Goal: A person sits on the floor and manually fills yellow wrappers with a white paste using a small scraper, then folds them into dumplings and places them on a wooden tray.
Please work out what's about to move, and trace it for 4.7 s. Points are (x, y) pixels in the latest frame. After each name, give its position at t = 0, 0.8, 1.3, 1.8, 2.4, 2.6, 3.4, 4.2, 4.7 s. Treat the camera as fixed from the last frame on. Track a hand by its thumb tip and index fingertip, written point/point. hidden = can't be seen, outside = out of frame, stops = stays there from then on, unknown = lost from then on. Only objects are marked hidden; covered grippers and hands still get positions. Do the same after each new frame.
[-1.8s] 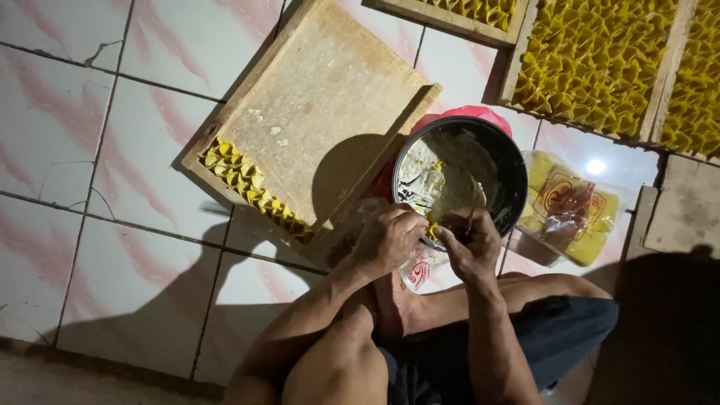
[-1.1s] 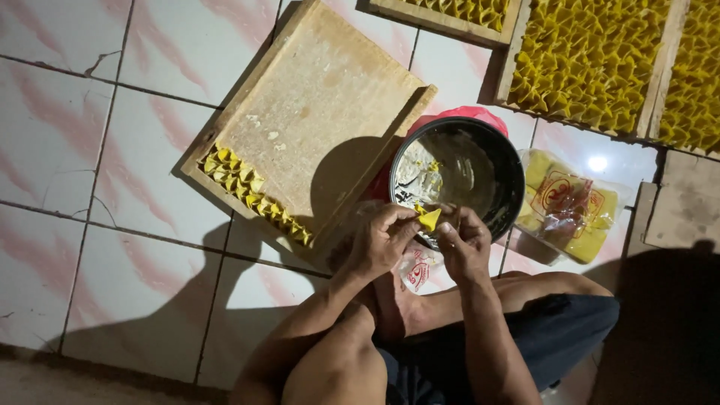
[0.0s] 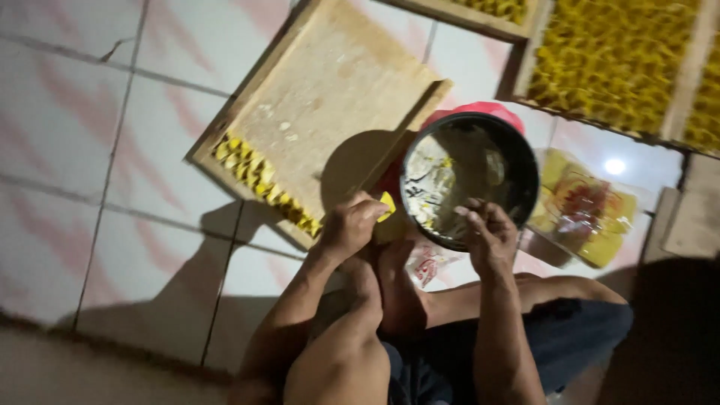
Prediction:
metal fork: (491, 187) (488, 182) (488, 181) (488, 180) (487, 179) (485, 180) (451, 189) (437, 201) (435, 202)
yellow dumpling wrapper: (387, 204) (272, 180) (266, 176) (273, 179) stops
yellow dumpling wrapper: hidden hidden hidden hidden hidden (389, 223) (386, 222) (372, 202) (408, 185)
left hand: (384, 209)/(385, 211) (277, 181)/(279, 176) (275, 181)/(274, 185) (376, 230)/(380, 230) (384, 238)/(377, 237) (380, 218)/(378, 220) (383, 211)/(385, 209) (361, 185)/(367, 185) (392, 169)/(403, 168)
right hand: (468, 215)/(479, 215) (464, 210)/(469, 199) (464, 210)/(469, 198) (463, 208)/(470, 197) (466, 209)/(471, 197) (466, 210)/(469, 198) (448, 204)/(441, 190) (450, 217)/(436, 199) (460, 239)/(453, 216)

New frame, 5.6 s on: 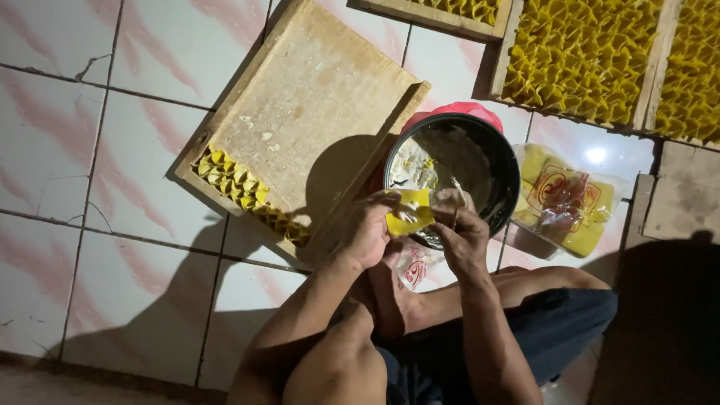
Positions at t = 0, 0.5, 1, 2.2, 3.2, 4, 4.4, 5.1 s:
metal fork: (461, 197) (429, 199) (422, 197) (423, 211) (484, 204) (484, 199) (478, 190) (478, 185)
yellow dumpling wrapper: (409, 213) (369, 189) (367, 190) (384, 195) (429, 220) (422, 226) (423, 220) (397, 221)
left hand: (400, 191)/(398, 196) (351, 173)/(357, 176) (348, 174)/(353, 178) (366, 176)/(378, 183) (421, 221)/(420, 226) (412, 230)/(410, 230) (414, 224)/(418, 208) (389, 225)/(394, 225)
right hand: (426, 221)/(432, 204) (435, 208)/(427, 198) (429, 207)/(435, 208) (436, 229)/(443, 206) (429, 227)/(437, 213) (428, 224)/(451, 193) (436, 222)/(458, 191) (443, 217)/(465, 184)

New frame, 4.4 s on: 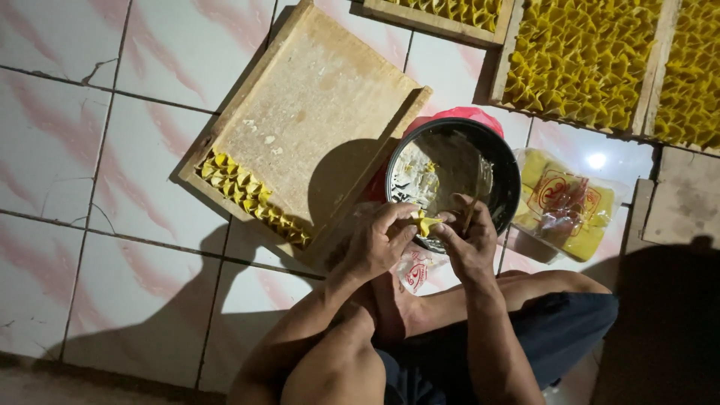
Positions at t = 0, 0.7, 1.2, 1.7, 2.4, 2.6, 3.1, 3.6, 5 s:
metal fork: (478, 194) (478, 188) (483, 183) (481, 185) (479, 183) (479, 181) (477, 179) (477, 182) (435, 202)
yellow dumpling wrapper: (424, 223) (398, 224) (312, 211) (255, 191) (263, 196) hidden hidden hidden hidden
left hand: (415, 227)/(419, 211) (390, 228)/(395, 227) (312, 211)/(316, 211) (253, 196)/(257, 191) (275, 203)/(275, 203) (318, 206)/(319, 198) (356, 226)/(367, 242) (360, 235)/(354, 251) (346, 187)/(349, 191)
right hand: (437, 224)/(459, 194) (443, 220)/(466, 188) (448, 213)/(472, 187) (446, 211)/(467, 187) (446, 210)/(463, 187) (446, 210)/(462, 187) (448, 210)/(462, 186) (446, 210)/(459, 187) (427, 212)/(436, 212)

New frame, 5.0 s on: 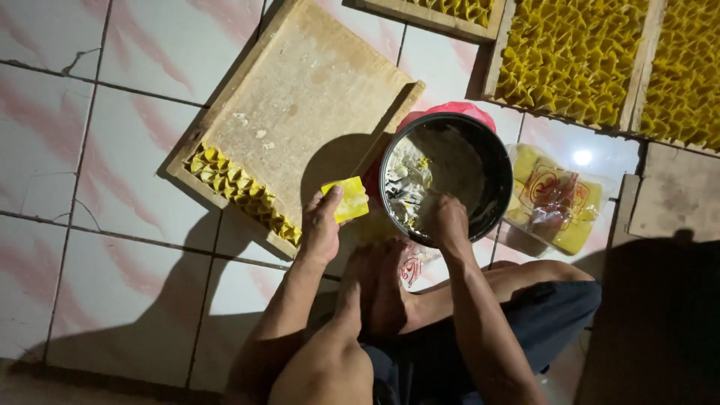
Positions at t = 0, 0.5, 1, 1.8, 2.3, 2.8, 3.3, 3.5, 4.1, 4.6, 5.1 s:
metal fork: (428, 198) (420, 195) (412, 208) (434, 202) (425, 194) (412, 197) (402, 207) (403, 207) (430, 190) (426, 183) (415, 179)
yellow dumpling wrapper: (347, 199) (353, 191) (391, 189) (368, 180) (362, 179) (358, 180) (378, 185) (370, 183) (377, 191) (361, 185) (361, 186)
left hand: (340, 182)/(343, 187) (336, 175)/(344, 178) (372, 171)/(384, 170) (340, 164)/(356, 166) (338, 162)/(346, 166) (339, 164)/(346, 165) (354, 168)/(368, 163) (343, 168)/(359, 167) (357, 174)/(365, 178) (339, 171)/(345, 175) (342, 170)/(343, 175)
right hand: (420, 207)/(428, 207) (440, 218)/(430, 210) (420, 237)/(419, 214) (443, 211)/(441, 207) (424, 211)/(432, 205) (429, 212)/(416, 199) (415, 237)/(415, 219) (423, 237)/(423, 220) (441, 217)/(438, 211) (431, 202)/(421, 185) (400, 214)/(404, 181)

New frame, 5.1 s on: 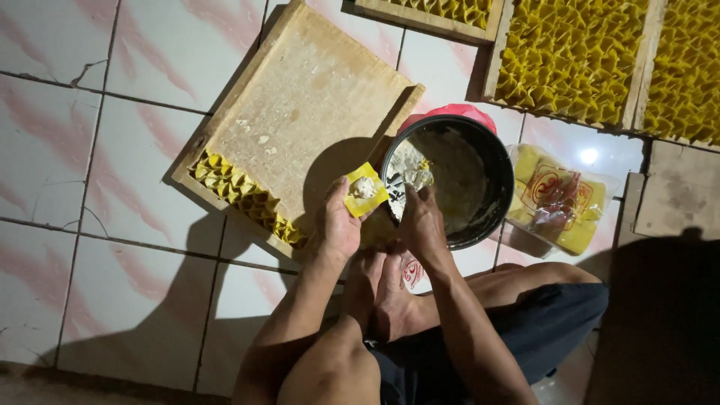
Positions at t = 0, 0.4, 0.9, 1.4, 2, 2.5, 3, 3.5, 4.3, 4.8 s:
metal fork: (417, 182) (414, 194) (404, 203) (401, 198) (424, 201) (401, 213) (440, 204) (477, 191) (468, 197) (463, 199)
yellow dumpling wrapper: (363, 190) (360, 189) (359, 191) (361, 191) (366, 189) (369, 192) (403, 222) (419, 220) (420, 229) (418, 236)
left hand: (344, 175)/(346, 180) (341, 174)/(345, 180) (340, 175)/(345, 180) (340, 175)/(345, 180) (346, 174)/(356, 178) (346, 179)/(356, 181) (399, 204)/(399, 207) (420, 243)/(415, 203) (410, 230)/(414, 226) (413, 234)/(414, 234)
right hand: (403, 217)/(406, 185) (429, 212)/(419, 199) (414, 213)/(408, 205) (407, 204)/(398, 195) (434, 232)/(430, 209) (423, 243)/(421, 224) (421, 225)/(426, 218) (436, 217)/(451, 219) (424, 227)/(438, 213) (425, 231)/(447, 206)

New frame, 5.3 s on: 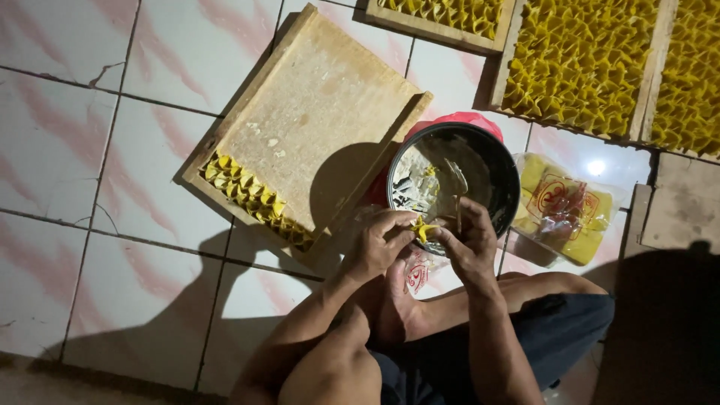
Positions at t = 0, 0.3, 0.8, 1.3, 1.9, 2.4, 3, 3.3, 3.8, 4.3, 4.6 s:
metal fork: (459, 191) (456, 191) (469, 192) (458, 187) (456, 183) (461, 184) (465, 182) (459, 182) (455, 182) (469, 176) (467, 178)
yellow dumpling wrapper: (422, 230) (424, 228) (335, 204) (274, 206) (273, 203) (281, 202) stops
left hand: (414, 231)/(418, 215) (416, 240)/(431, 236) (335, 213)/(340, 213) (281, 211)/(281, 205) (288, 211)/(288, 211) (361, 229)/(364, 241) (345, 211)/(350, 224) (358, 209)/(358, 225) (366, 208)/(363, 223) (344, 220)/(362, 236) (349, 221)/(357, 245)
right hand: (436, 230)/(459, 197) (434, 226)/(462, 191) (448, 222)/(473, 194) (439, 219)/(463, 192) (438, 219)/(461, 191) (444, 217)/(464, 192) (449, 218)/(465, 197) (449, 218)/(459, 195) (448, 220)/(455, 196) (458, 208)/(466, 188) (455, 209)/(466, 189)

